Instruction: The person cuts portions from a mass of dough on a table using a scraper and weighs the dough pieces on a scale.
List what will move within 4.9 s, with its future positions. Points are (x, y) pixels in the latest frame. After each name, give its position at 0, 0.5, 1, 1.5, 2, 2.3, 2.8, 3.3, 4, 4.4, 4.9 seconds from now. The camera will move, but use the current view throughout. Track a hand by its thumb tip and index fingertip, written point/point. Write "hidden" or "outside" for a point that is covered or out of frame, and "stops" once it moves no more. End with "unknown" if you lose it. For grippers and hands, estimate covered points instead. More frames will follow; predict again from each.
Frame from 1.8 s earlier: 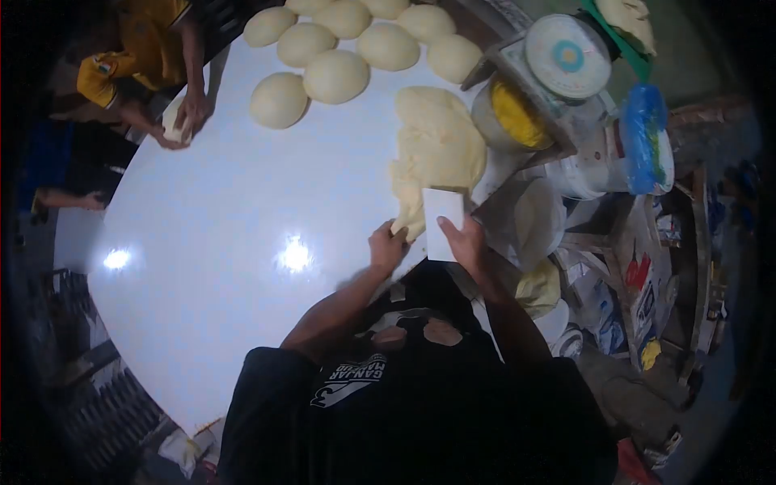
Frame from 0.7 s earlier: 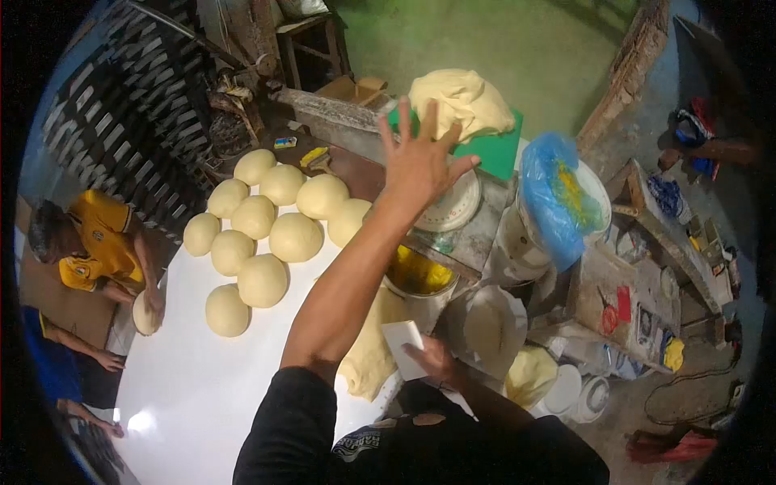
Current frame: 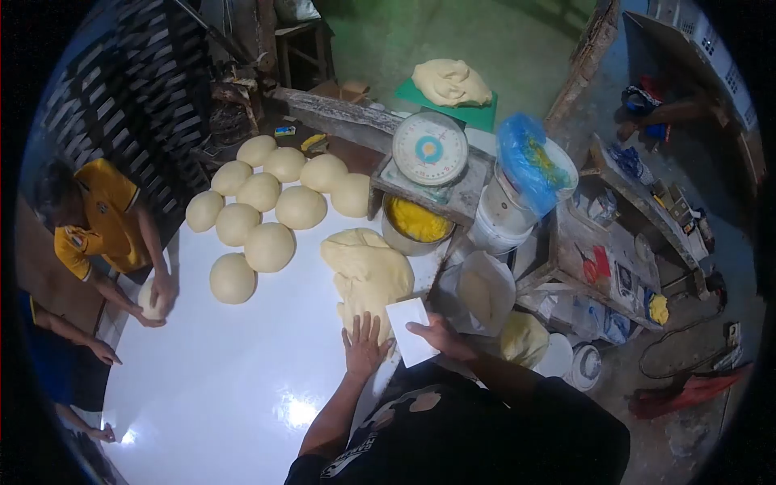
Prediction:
white dough scraper: (412, 331) (429, 317) (520, 98) (428, 69) (404, 288) (349, 270) (359, 280) (382, 299) (355, 324) (439, 244) (455, 240)
dough portion: (451, 82) (451, 82) (451, 82) (391, 98) (220, 357) (134, 370) stops
dough portion: hidden hidden hidden hidden hidden hidden (375, 329) (369, 337) (335, 348) (400, 120) (454, 84)
left hand: (392, 343)/(377, 318) (372, 318)/(374, 313) (401, 79)/(403, 85) (366, 109)/(389, 96) (242, 374)/(212, 386) (364, 277)/(335, 274) (351, 341)/(352, 340) (359, 329)/(335, 312) (314, 337)/(310, 331) (371, 94)/(379, 97) (432, 81)/(413, 64)
right hand: (410, 328)/(405, 328) (428, 313)/(427, 312) (520, 88)/(519, 94) (424, 60)/(410, 62) (396, 281)/(396, 275) (354, 272)/(353, 263) (353, 284)/(361, 278) (378, 307)/(380, 294) (354, 328)/(352, 326) (440, 234)/(433, 238) (456, 232)/(449, 235)

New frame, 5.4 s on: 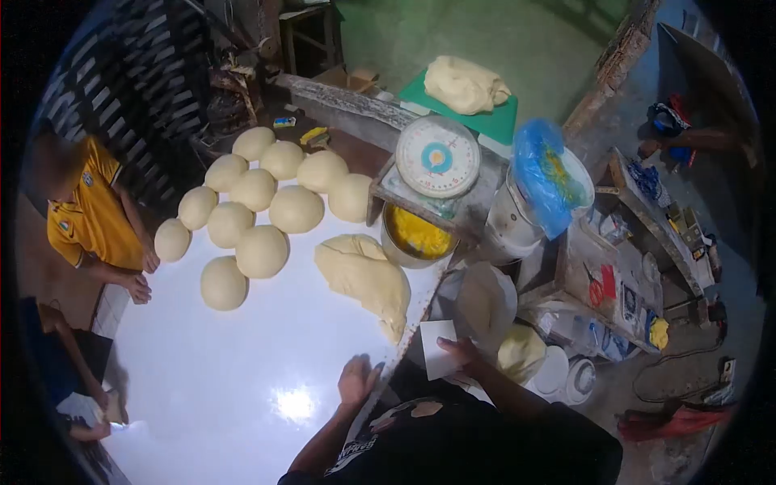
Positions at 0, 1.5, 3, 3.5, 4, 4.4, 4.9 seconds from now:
white dough scraper: (440, 349) (429, 299) (375, 320) (392, 325) (420, 318) (410, 360) (430, 353)
small dough piece: hidden hidden (369, 334) (370, 181) hidden hidden hidden
left hand: (380, 369)/(366, 359) (464, 83)/(450, 40) (365, 337)/(363, 335) (372, 198)/(361, 172) (411, 227)/(403, 200) (340, 423)/(324, 402) (385, 336)/(373, 341)
right hand: (440, 354)/(438, 343) (429, 298)/(426, 301) (376, 328)/(382, 316) (387, 327)/(386, 320) (419, 314)/(415, 311) (404, 356)/(403, 347) (430, 349)/(429, 341)

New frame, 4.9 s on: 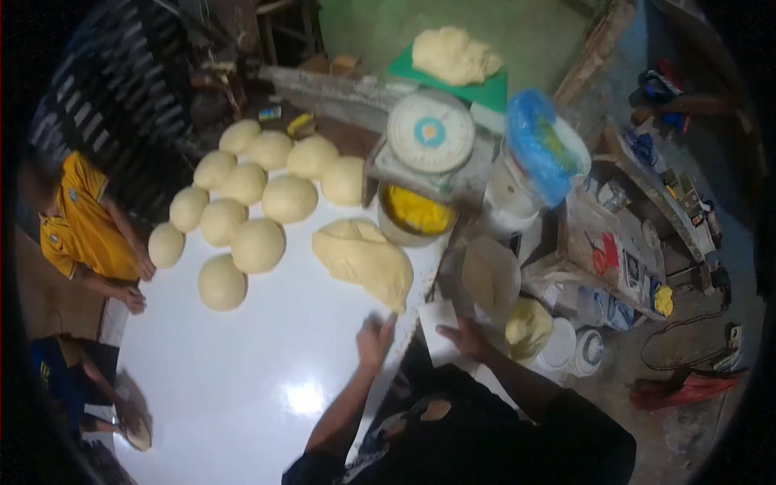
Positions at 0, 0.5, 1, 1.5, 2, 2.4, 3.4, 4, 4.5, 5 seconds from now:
white dough scraper: (440, 332) (376, 304) (406, 308) (436, 298) (400, 350) (420, 346) (361, 180) (423, 314) (408, 299) (356, 304)
large dough mass: (364, 259) (364, 259) (364, 259) (364, 259) (364, 259) (364, 259) (364, 259) (370, 260) (356, 320) (363, 339)
dough portion: (455, 56) (455, 56) (455, 56) (455, 56) (455, 56) (455, 56) (256, 258) (145, 315) stops
small dough piece: hidden (371, 320) (367, 144) hidden hidden hidden hidden hidden hidden hidden
left hand: (392, 320)/(379, 326) (370, 320)/(369, 320) (409, 170)/(391, 126) (381, 231)/(359, 196) (354, 399)/(331, 376) (358, 377)/(344, 349) (232, 278)/(245, 254) (355, 244)/(347, 208) (327, 359)/(335, 349) (361, 323)/(342, 314)
right hand: (439, 329)/(438, 320) (379, 314)/(382, 300) (407, 304)/(403, 297) (433, 295)/(428, 289) (396, 349)/(394, 321) (420, 343)/(411, 315) (378, 185)/(362, 183) (427, 310)/(425, 313) (407, 291)/(400, 294) (353, 304)/(362, 300)

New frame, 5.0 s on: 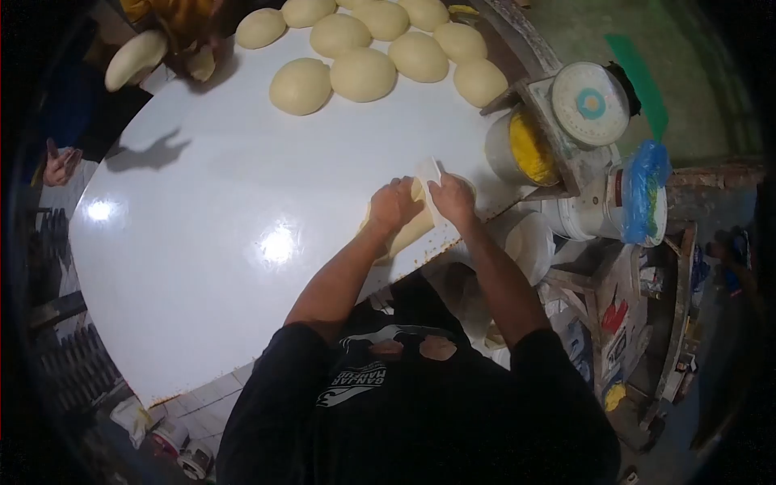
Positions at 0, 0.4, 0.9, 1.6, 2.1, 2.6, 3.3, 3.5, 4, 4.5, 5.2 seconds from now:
white dough scraper: (432, 184) (400, 169) (400, 210) (483, 207) (517, 214) (501, 232) (475, 259) (437, 236) (423, 227) (497, 224) (427, 272)
large dough mass: (410, 221) (442, 199) stops
dough portion: hidden (394, 235) (371, 241) (480, 118) (651, 85) stops
small dough piece: hidden hidden hidden hidden hidden hidden hidden (408, 221) (417, 157) hidden hidden
left hand: (425, 204)/(411, 184) (389, 222)/(378, 222) (362, 251)/(334, 224) (480, 75)/(487, 76) (667, 60)/(664, 73) (531, 53)/(522, 26) (423, 241)/(410, 232) (402, 236)/(399, 227) (412, 155)/(412, 146) (675, 106)/(677, 87) (343, 269)/(338, 241)
right hand: (430, 182)/(438, 185) (401, 178)/(410, 176) (398, 220)/(409, 214) (495, 195)/(483, 188) (523, 211)/(518, 205) (507, 227)/(496, 224) (474, 254)/(473, 253) (440, 236)/(447, 223) (425, 220)/(437, 202) (503, 219)/(501, 209) (425, 269)/(426, 255)

